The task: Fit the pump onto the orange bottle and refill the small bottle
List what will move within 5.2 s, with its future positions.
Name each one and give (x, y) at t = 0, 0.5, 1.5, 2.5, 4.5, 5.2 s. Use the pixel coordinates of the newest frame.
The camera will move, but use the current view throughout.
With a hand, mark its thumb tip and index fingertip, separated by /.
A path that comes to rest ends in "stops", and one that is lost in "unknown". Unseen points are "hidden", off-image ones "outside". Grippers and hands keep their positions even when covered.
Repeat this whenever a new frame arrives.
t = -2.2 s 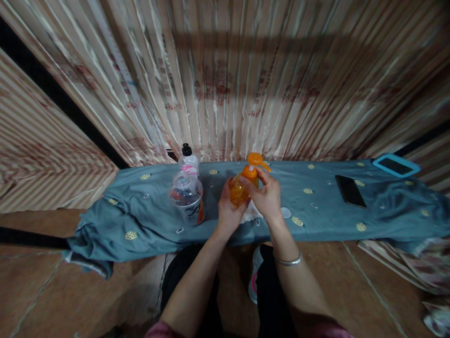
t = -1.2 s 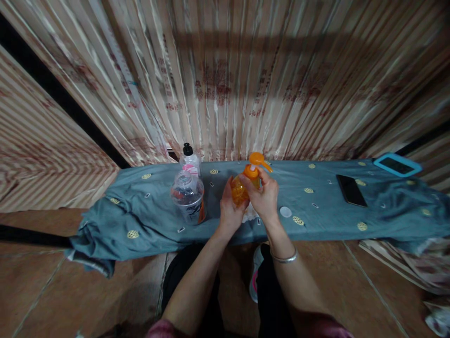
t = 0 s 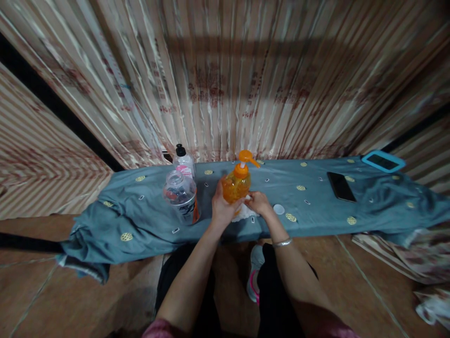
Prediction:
orange pump bottle: (236, 184) (235, 182) (236, 182) (236, 180) (230, 179) (229, 179)
white tissue: (245, 211) (257, 185) (233, 179) (241, 180) hidden (238, 219)
left hand: (243, 198)/(228, 176) (242, 196)/(228, 176) (242, 200)/(223, 174) (246, 193)/(231, 169) (238, 186)/(225, 180) (238, 186)/(224, 178)
right hand: (242, 199)/(244, 198) (262, 175)/(260, 177) (229, 172)/(234, 171) (231, 177)/(232, 173) unknown

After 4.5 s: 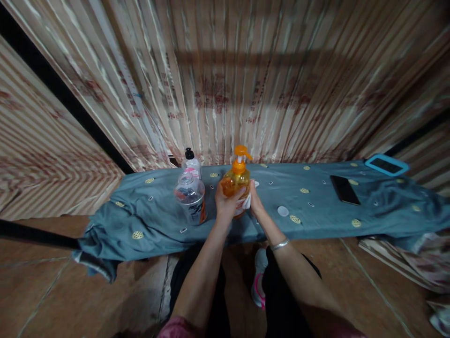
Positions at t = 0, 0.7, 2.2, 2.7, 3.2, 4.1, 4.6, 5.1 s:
orange pump bottle: (236, 180) (235, 180) hidden (241, 188) (240, 188) (233, 182) stops
white tissue: hidden (245, 219) (257, 199) (256, 187) (252, 207) (237, 242) (265, 201) (251, 207)

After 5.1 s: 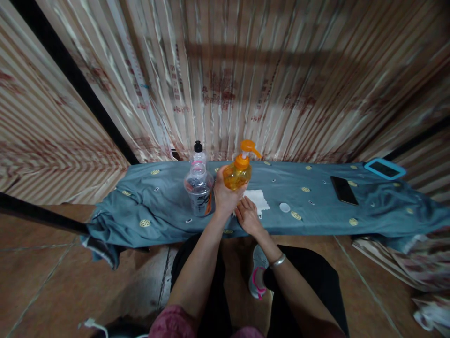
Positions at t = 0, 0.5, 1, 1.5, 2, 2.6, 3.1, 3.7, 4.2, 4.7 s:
orange pump bottle: (237, 175) (248, 174) (254, 176) (253, 173) (277, 166) (289, 156) (292, 156) stops
left hand: (245, 184)/(231, 168) (254, 187)/(240, 169) (258, 189)/(245, 170) (258, 187)/(244, 166) (258, 181)/(251, 170) (254, 186)/(259, 196) (249, 196)/(253, 198) (245, 206)/(247, 200) (242, 226)/(241, 220) (197, 212)/(177, 196)
right hand: (233, 211)/(233, 202) (263, 204)/(265, 195) (267, 201)/(277, 189) (243, 191)/(253, 181) (268, 175)/(280, 170) (283, 164)/(296, 159) (284, 165)/(300, 158) (283, 184)/(292, 178) (279, 207)/(282, 203) (279, 206)/(282, 202)

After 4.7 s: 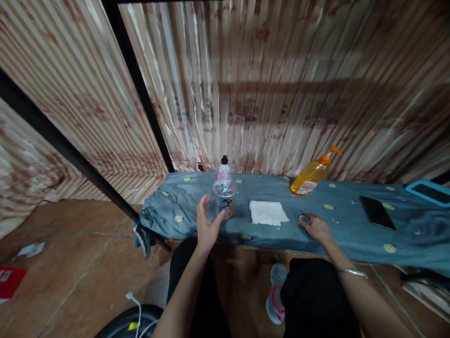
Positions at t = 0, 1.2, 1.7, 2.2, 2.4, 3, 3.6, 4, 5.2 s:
small clear bottle with pink label: (224, 174) hidden (272, 186) (272, 199) (274, 200) (269, 203) stops
black bottle cap: (224, 161) hidden (286, 170) (286, 182) (290, 184) (280, 186) (275, 187) (270, 183) (271, 183)
left hand: (223, 210)/(209, 196) (203, 195)/(197, 189) (217, 207)/(219, 216) (256, 220)/(262, 210) (255, 218)/(259, 210) (250, 220)/(253, 208) (273, 219)/(262, 197) stops

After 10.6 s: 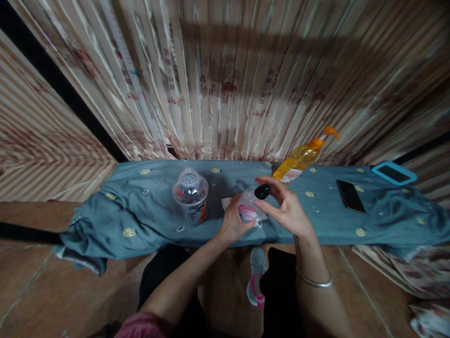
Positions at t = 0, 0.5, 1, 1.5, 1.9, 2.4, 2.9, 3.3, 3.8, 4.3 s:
black bottle cap: (262, 192) (265, 189) (303, 191) (288, 220) (284, 213) (292, 209) stops
left hand: (254, 220)/(243, 195) (254, 221)/(244, 195) (253, 220)/(243, 194) (253, 219)/(243, 193) (253, 220)/(242, 191) (252, 221)/(242, 191) (255, 223)/(240, 189) (255, 226)/(235, 190) (204, 246)/(210, 246) (201, 213)/(156, 190)
right hand: (254, 201)/(258, 182) (259, 194)/(265, 187) (297, 195)/(302, 190) (282, 220)/(284, 216) (278, 213)/(280, 209) (288, 207)/(293, 204) (269, 215)/(276, 201) (261, 219)/(267, 206) (264, 237)/(267, 224) (239, 250)/(239, 239)

